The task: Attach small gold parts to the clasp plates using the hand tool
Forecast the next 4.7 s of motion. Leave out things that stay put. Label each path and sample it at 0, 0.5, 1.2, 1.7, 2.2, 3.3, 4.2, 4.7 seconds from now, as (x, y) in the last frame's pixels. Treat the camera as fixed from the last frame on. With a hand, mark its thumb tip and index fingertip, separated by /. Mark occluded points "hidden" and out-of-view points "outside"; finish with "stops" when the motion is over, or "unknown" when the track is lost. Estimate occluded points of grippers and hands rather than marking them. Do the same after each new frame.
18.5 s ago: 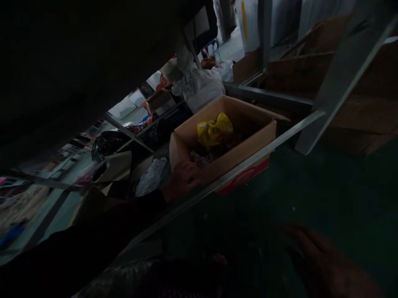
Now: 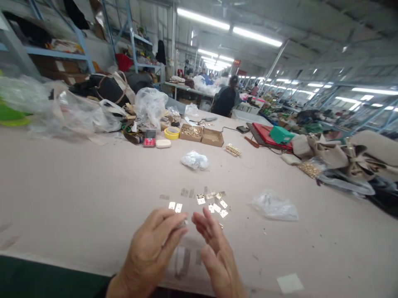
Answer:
small gold clasp plate: (185, 223) (163, 227) (178, 237) (187, 243) (187, 238) (191, 238) stops
white-handled hand tool: hidden (235, 283) (238, 266) (225, 242) (213, 233) (212, 231) (203, 226) (194, 221)
left hand: (179, 225)/(185, 216) (164, 236)/(174, 225) (179, 241)/(183, 242) (185, 256)/(193, 248) (183, 254)/(192, 246) (184, 253)/(195, 246) (185, 251)/(195, 245) (184, 249)/(194, 245)
right hand: (205, 246)/(205, 211) (255, 250)/(242, 255) (257, 236)/(252, 249) (248, 213)/(242, 220) (233, 205)/(229, 211) (233, 203)/(228, 209) (229, 202)/(221, 212) (220, 203)/(211, 218)

